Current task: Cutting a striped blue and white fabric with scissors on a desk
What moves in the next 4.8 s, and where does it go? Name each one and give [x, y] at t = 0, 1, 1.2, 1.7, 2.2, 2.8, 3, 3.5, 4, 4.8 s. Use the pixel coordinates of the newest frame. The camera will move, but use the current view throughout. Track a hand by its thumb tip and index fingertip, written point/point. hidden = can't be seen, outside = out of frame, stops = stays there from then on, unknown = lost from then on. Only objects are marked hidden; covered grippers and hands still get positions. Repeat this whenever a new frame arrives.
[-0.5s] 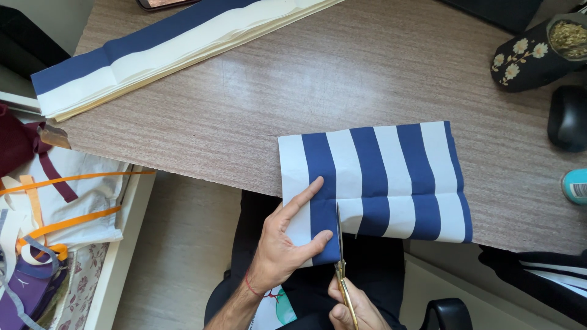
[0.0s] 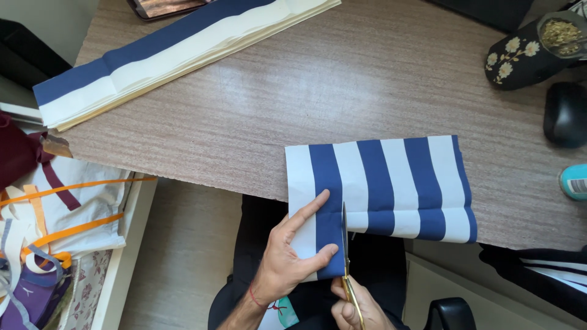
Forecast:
blue and white striped fabric sheet: [378, 195] [380, 197] [380, 197] [379, 198] [382, 208] [381, 206] [382, 207] [385, 210] [388, 197] [386, 209]
left hand: [337, 246]/[327, 193] [338, 249]/[330, 196] [337, 249]/[329, 196] [338, 251]/[328, 196] [341, 260]/[333, 205] [340, 261]/[332, 206] [340, 262]/[333, 207] [334, 228]/[340, 192] [346, 226]/[347, 177] [343, 238]/[343, 189]
right hand: [347, 306]/[334, 299] [346, 305]/[320, 276] [342, 302]/[319, 276] [336, 302]/[318, 284] [346, 303]/[322, 266] [338, 299]/[316, 262] [340, 296]/[318, 259] [346, 304]/[352, 305] [353, 300]/[345, 297] [342, 305]/[342, 299]

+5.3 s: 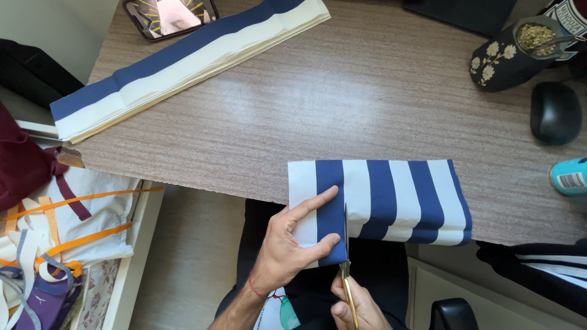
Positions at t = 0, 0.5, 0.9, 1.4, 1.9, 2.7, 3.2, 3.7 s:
blue and white striped fabric sheet: [376, 206] [380, 218] [379, 218] [383, 228] [382, 230] [382, 235] [381, 234] [383, 230]
gold-handled scissors: [347, 266] [352, 268] [351, 269] [354, 269] [352, 268] [352, 260] [351, 258] [354, 247]
left hand: [337, 236]/[335, 190] [345, 250]/[343, 203] [343, 250]/[341, 202] [345, 260]/[347, 214] [344, 262]/[344, 215] [345, 267]/[345, 219] [344, 267]/[344, 220] [346, 265]/[345, 215]
right hand: [338, 305]/[340, 302] [345, 307]/[339, 301] [339, 300]/[325, 287] [351, 306]/[323, 269] [342, 299]/[319, 264] [344, 295]/[320, 267] [341, 290]/[322, 257] [345, 280]/[325, 261]

